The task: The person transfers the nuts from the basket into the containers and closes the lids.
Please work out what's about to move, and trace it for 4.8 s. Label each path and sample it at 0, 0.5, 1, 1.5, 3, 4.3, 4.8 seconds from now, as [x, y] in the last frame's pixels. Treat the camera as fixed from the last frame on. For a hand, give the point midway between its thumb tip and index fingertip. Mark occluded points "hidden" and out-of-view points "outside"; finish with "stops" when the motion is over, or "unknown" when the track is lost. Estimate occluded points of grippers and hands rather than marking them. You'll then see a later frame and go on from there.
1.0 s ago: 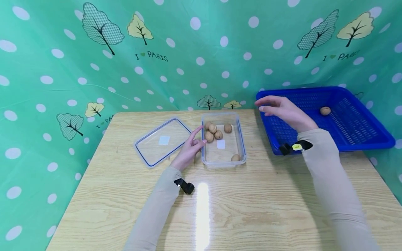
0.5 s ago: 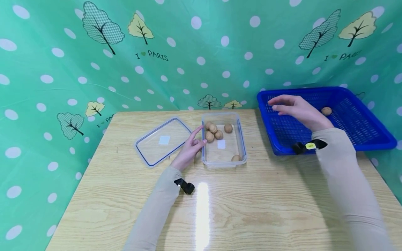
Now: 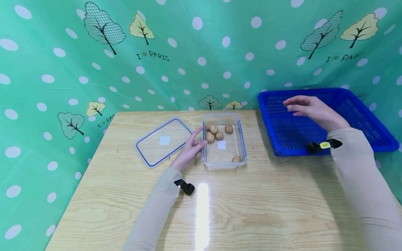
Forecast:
brown walnut: [327, 113] [327, 113] [327, 113] [327, 113] [312, 118] [304, 104] [296, 106]
right hand: [286, 104] [299, 99] [305, 100] [317, 102] [314, 118] [304, 102] [296, 104]

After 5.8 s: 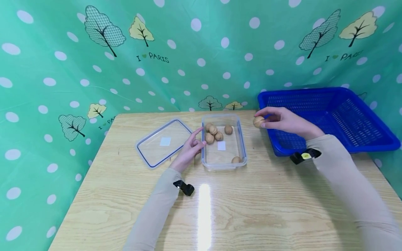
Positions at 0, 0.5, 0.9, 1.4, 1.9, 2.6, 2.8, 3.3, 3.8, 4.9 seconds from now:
brown walnut: [259, 121] [240, 131] [227, 144] [218, 160] stops
left hand: [202, 135] [201, 135] [201, 135] [200, 136] [190, 138] [177, 141] [172, 144] [150, 151] [131, 153] [134, 153]
right hand: [256, 121] [238, 131] [224, 144] [218, 147] [212, 143] [199, 147] [194, 148] [178, 153] [166, 154] [170, 132]

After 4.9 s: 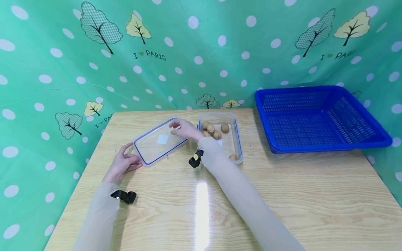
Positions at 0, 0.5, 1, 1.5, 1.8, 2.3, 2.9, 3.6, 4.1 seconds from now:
clear plastic lid with blue seal: [162, 140] [161, 140] [157, 137] [155, 129] [158, 126] [175, 123] [191, 123] [199, 110] [203, 116]
left hand: [131, 151] [128, 149] [123, 145] [120, 138] [123, 135] [139, 131] [154, 127] [160, 120] [162, 122]
right hand: [167, 130] [173, 123] [174, 120] [177, 114] [181, 112] [199, 111] [218, 113] [233, 108] [237, 113]

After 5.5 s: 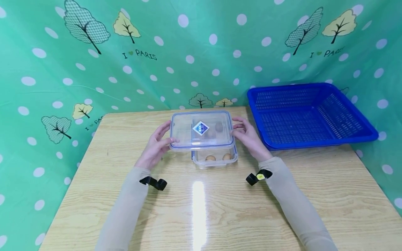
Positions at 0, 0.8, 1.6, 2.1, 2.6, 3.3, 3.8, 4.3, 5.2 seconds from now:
clear plastic lid with blue seal: [202, 130] [202, 140] [213, 124] [213, 132] [213, 133] [214, 135] [210, 133] [206, 130] [205, 129]
clear plastic container with blue latches: [214, 142] [214, 142] [214, 142] [214, 142] [214, 142] [214, 142] [212, 138] [207, 135] [206, 134]
left hand: [169, 131] [175, 119] [189, 125] [190, 129] [191, 131] [193, 135] [190, 133] [186, 130] [184, 128]
right hand: [231, 125] [216, 124] [230, 117] [230, 126] [230, 128] [230, 130] [227, 129] [222, 125] [223, 124]

